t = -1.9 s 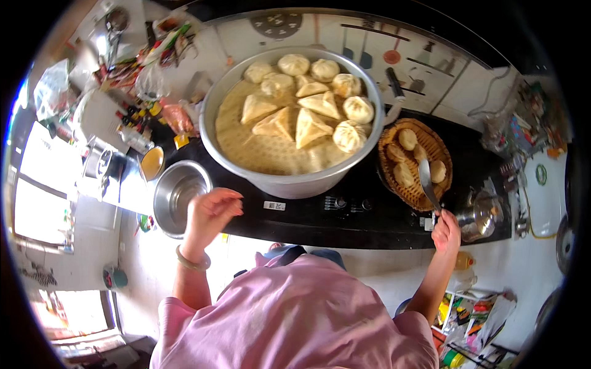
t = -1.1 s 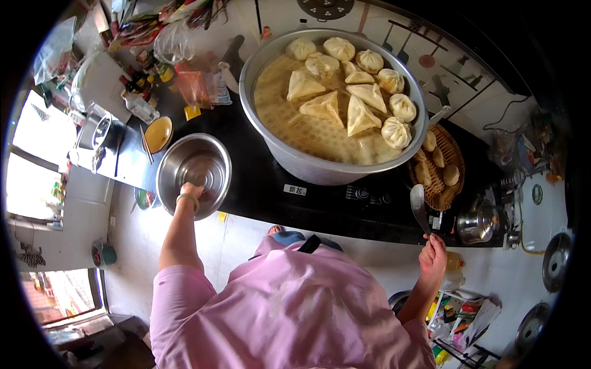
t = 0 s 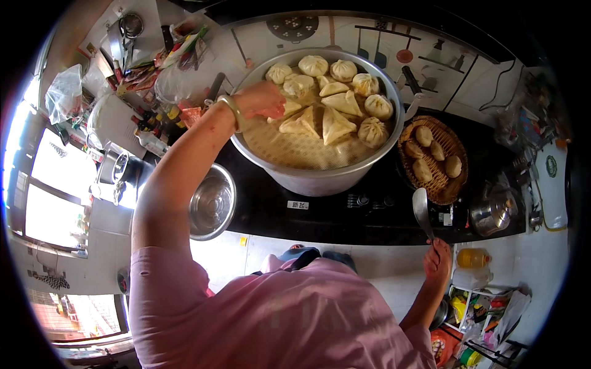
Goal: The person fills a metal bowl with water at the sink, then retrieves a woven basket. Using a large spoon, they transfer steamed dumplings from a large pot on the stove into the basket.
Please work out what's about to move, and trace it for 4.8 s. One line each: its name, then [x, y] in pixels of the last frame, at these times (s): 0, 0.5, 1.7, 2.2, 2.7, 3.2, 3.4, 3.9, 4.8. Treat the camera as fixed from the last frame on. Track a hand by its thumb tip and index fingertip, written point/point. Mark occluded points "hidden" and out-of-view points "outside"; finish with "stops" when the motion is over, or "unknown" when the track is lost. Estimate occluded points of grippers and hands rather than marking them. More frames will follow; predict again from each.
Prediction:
metal serving spoon: [422, 211] [426, 215] [430, 203] [424, 217] [451, 247] [452, 249] [450, 241] [445, 253] [447, 265]
triangular dumpling: [287, 108] [293, 105] [284, 108] [395, 113] [439, 180] [437, 187] stops
left hand: [285, 101]/[285, 104] [290, 111]/[291, 98] [283, 99]/[291, 89] [396, 105]/[403, 94] [447, 177]/[447, 168] [432, 183]/[430, 175] [430, 185]/[428, 176] [427, 187]/[432, 178] [438, 188]/[436, 180]
right hand: [439, 241]/[433, 242] [441, 247]/[436, 247] [447, 239]/[443, 236] [438, 250]/[432, 251] [454, 277]/[450, 277] [454, 277]/[451, 277] [454, 270]/[450, 270] [447, 281]/[443, 281] [445, 292]/[441, 291]

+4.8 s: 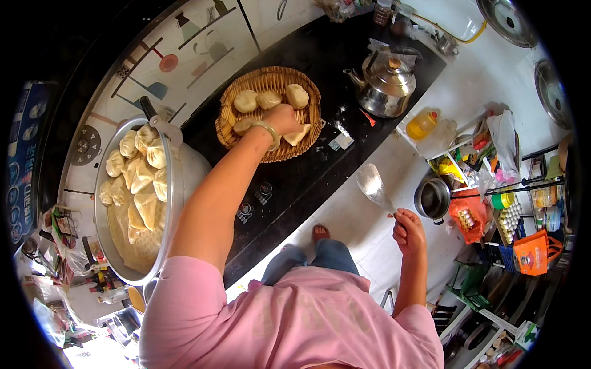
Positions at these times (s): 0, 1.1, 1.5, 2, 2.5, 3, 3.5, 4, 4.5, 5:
metal serving spoon: [375, 187] [324, 156] [152, 185] [136, 193] [129, 193] [137, 200] [135, 200] [130, 205] [136, 198] [123, 205]
triangular dumpling: [297, 135] [290, 119] stops
triangular dumpling: [146, 208] [146, 208] [146, 208] [147, 208] [147, 211] [142, 213] [128, 218] [133, 231] [125, 231] [132, 221]
left hand: [298, 129]/[292, 124] [235, 187]/[233, 176] [132, 236]/[128, 230] [145, 216]/[138, 209] [149, 212]/[141, 202] [141, 215]/[135, 210] [127, 222]/[121, 210] [130, 234]/[125, 223] [126, 233]/[122, 224] [127, 218]/[124, 216]
right hand: [398, 212]/[392, 216] [366, 181]/[360, 183] [192, 180]/[204, 180] [155, 187]/[165, 183] [146, 189]/[157, 182] [150, 192]/[158, 188] [145, 191]/[151, 195] [139, 193]/[147, 195] [147, 184]/[154, 184] [137, 194]/[146, 198]

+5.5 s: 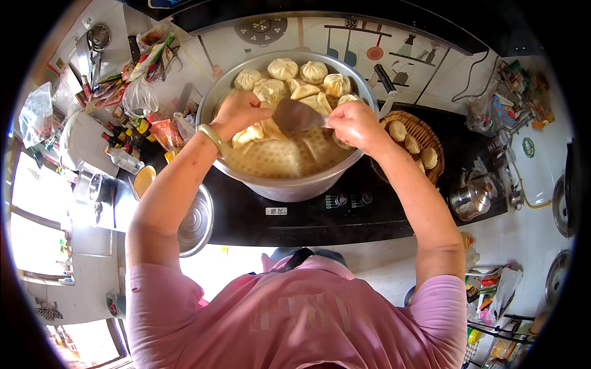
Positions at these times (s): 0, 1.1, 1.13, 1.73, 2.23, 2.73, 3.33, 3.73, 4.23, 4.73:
metal serving spoon: [299, 116] [306, 120] [315, 116] [455, 152] [437, 140] [457, 111] [367, 84] [353, 90] [364, 85] [362, 103]
triangular dumpling: [270, 125] [281, 120] [287, 115] [433, 144] [415, 137] [429, 145] [428, 141] stops
triangular dumpling: [248, 135] [262, 115] [268, 108] [385, 118] [422, 126] [416, 131] stops
round pleated bun: [343, 138] [343, 138] [343, 138] [343, 138] [343, 138] [343, 138] [343, 138] [343, 138] [353, 135] [328, 127]
left hand: [266, 113]/[253, 116] [261, 117]/[263, 99] [268, 111]/[271, 93] [432, 132]/[433, 126] [412, 136]/[414, 132] [434, 165]/[433, 159] [343, 164]/[348, 152] [315, 156]/[314, 145] [350, 141]/[356, 129] [324, 136]/[320, 122]
right hand: [328, 121]/[332, 131] [329, 118]/[329, 125] [340, 116]/[340, 123] [469, 161]/[465, 166] [444, 147]/[443, 152] [474, 131]/[470, 133] [398, 98]/[404, 100] [376, 91]/[385, 93] [396, 88]/[403, 91] [389, 107]/[393, 111]

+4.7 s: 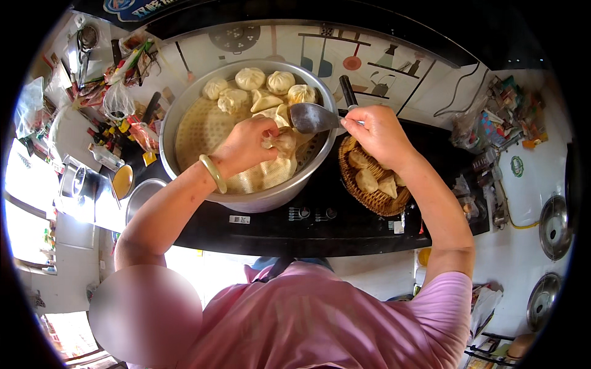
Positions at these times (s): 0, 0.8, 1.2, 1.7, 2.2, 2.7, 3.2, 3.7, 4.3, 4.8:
metal serving spoon: [316, 118] [311, 127] [310, 129] [312, 134] [310, 135] [313, 137] [348, 130] [406, 182] [399, 183] [406, 199]
round pleated bun: [282, 142] [280, 143] [282, 144] [282, 145] [279, 144] [287, 146] [312, 130] [387, 181] [383, 180] [385, 198]
left hand: [276, 151]/[274, 137] [271, 154]/[270, 141] [274, 155]/[273, 141] [275, 157]/[275, 144] [273, 155]/[270, 141] [280, 156]/[277, 137] [307, 138]/[306, 113] [384, 182]/[384, 169] [381, 180]/[381, 171] [377, 204]/[379, 195]
right hand: [346, 124]/[351, 127] [340, 133]/[345, 134] [338, 135]/[347, 140] [339, 143]/[348, 147] [333, 143]/[344, 144] [338, 144]/[344, 152] [381, 144]/[378, 155] [424, 190]/[423, 196] [411, 191]/[409, 198] [420, 210]/[418, 217]

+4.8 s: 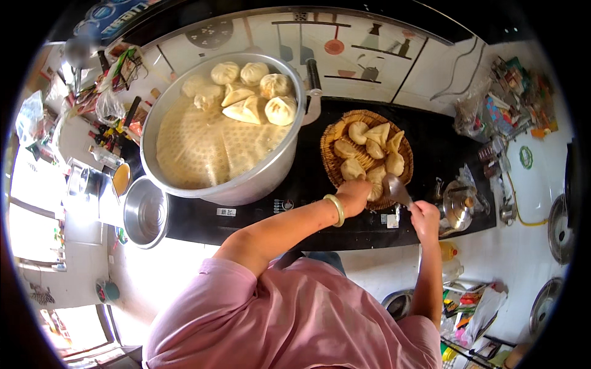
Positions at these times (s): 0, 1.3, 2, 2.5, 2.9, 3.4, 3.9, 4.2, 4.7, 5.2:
metal serving spoon: [398, 191] [225, 77] [216, 76] [214, 74] [207, 77] [192, 75] [209, 75] [201, 73] [174, 85] [195, 82]
round pleated bun: [209, 97] [209, 97] [209, 97] [209, 97] [202, 99] [187, 134] stops
round pleated bun: [194, 86] [194, 86] [194, 86] [194, 86] [194, 86] [194, 86] [194, 86] [194, 86] [187, 96] [192, 88]
left hand: [365, 196]/[367, 187] [158, 166]/[157, 165] [130, 128]/[123, 124] [135, 128]/[131, 124] [135, 126]/[132, 127] [132, 126]/[129, 126] [137, 120]/[135, 121] [144, 120]/[144, 120] [171, 106]/[166, 101] [184, 97]/[183, 89]
right hand: [413, 203]/[411, 211] [248, 76]/[258, 80] [230, 74]/[239, 75] [231, 73]/[240, 76] [224, 76]/[233, 79] [216, 78]/[228, 81] [224, 74]/[235, 77] [213, 73]/[222, 76] [199, 89]/[208, 87] [206, 84]/[213, 86]

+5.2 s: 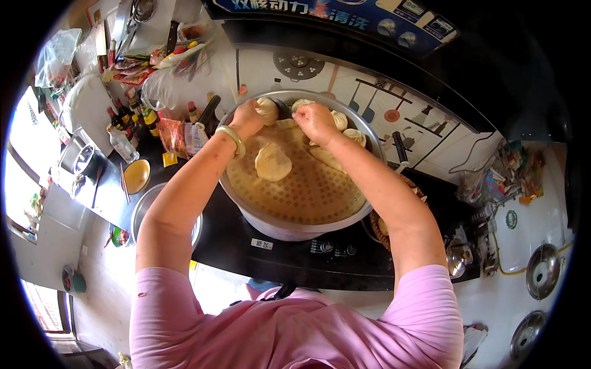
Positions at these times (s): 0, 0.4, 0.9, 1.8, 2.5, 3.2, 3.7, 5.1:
metal serving spoon: [284, 109] [311, 117] [432, 201] [415, 193] [339, 101] [313, 97] [324, 99] [401, 160]
round pleated bun: [266, 111] [282, 108] [417, 180] [391, 193] stops
round pleated bun: [302, 105] [302, 105] [302, 105] [302, 105] [302, 105] [299, 112] [297, 113] [370, 145]
left hand: [259, 117]/[256, 108] [276, 104]/[279, 90] [366, 171]/[380, 155] [310, 188]/[311, 181] [286, 121]/[282, 119] [298, 117]/[282, 110] [300, 115]/[287, 109] [383, 139]/[379, 122]
right hand: [296, 116]/[299, 120] [329, 119]/[325, 128] [447, 210]/[442, 214] [425, 203]/[425, 207] [356, 110]/[359, 115] [330, 108]/[335, 113] [340, 108]/[343, 114] [420, 164]/[412, 170]

